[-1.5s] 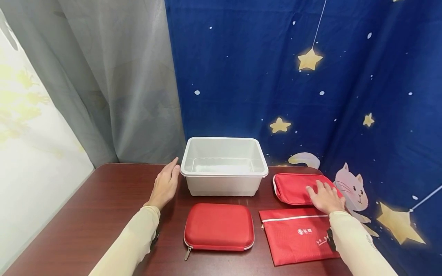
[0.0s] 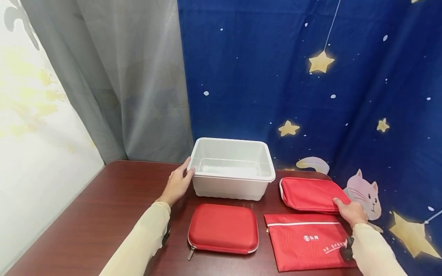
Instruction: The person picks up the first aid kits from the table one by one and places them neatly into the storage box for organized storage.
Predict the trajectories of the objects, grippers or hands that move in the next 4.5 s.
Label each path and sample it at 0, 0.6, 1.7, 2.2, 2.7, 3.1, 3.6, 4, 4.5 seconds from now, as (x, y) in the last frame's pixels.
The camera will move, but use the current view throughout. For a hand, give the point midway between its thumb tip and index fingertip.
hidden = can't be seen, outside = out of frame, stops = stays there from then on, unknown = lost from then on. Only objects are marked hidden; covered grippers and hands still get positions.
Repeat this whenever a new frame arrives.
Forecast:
red padded zip bag: (313, 194) (312, 194) (308, 192) (308, 189) (311, 179) (314, 171) (312, 163) (301, 157) (282, 155)

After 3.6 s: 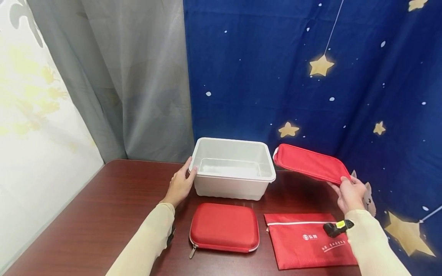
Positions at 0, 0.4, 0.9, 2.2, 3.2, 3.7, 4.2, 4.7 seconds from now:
red padded zip bag: (311, 163) (301, 158) (282, 155) (245, 157) (230, 170) stops
right hand: (341, 176) (329, 167) (312, 160) (273, 154) (268, 152) (282, 158) (295, 171) (308, 180)

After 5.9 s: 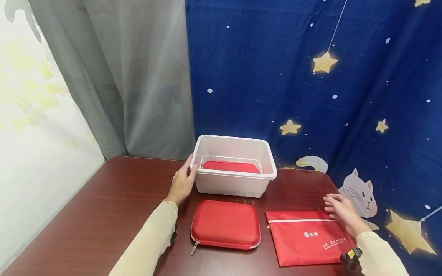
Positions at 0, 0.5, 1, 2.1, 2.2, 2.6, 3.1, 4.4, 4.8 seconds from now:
flat red zip pouch with white lettering: (312, 238) (312, 238) (312, 238) (311, 238) (310, 237) (309, 236) (304, 236) (297, 235) (295, 235)
red hard-shell zip case: (227, 224) (227, 224) (227, 224) (227, 224) (227, 224) (227, 224) (227, 224) (219, 224) (216, 224)
right hand: (324, 197) (325, 202) (326, 208) (319, 217) (319, 216) (318, 219) (317, 218) (309, 218) (308, 221)

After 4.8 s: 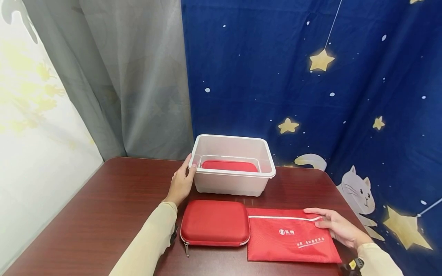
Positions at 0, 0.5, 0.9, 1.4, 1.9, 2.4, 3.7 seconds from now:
flat red zip pouch with white lettering: (290, 234) (292, 229) (291, 224) (295, 217) (296, 210) (290, 203) hidden
right hand: (306, 218) (309, 205) (308, 196) (309, 188) (309, 181) (303, 172) unknown

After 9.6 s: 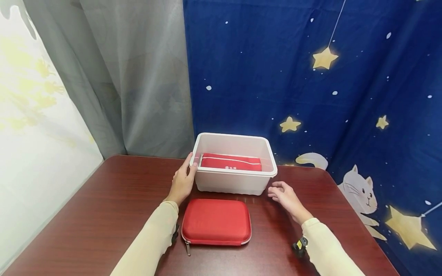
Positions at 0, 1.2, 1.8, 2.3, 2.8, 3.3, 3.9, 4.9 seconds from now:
right hand: (267, 187) (247, 199) (239, 203) (236, 207) (234, 209) (234, 212) (234, 211) (231, 207)

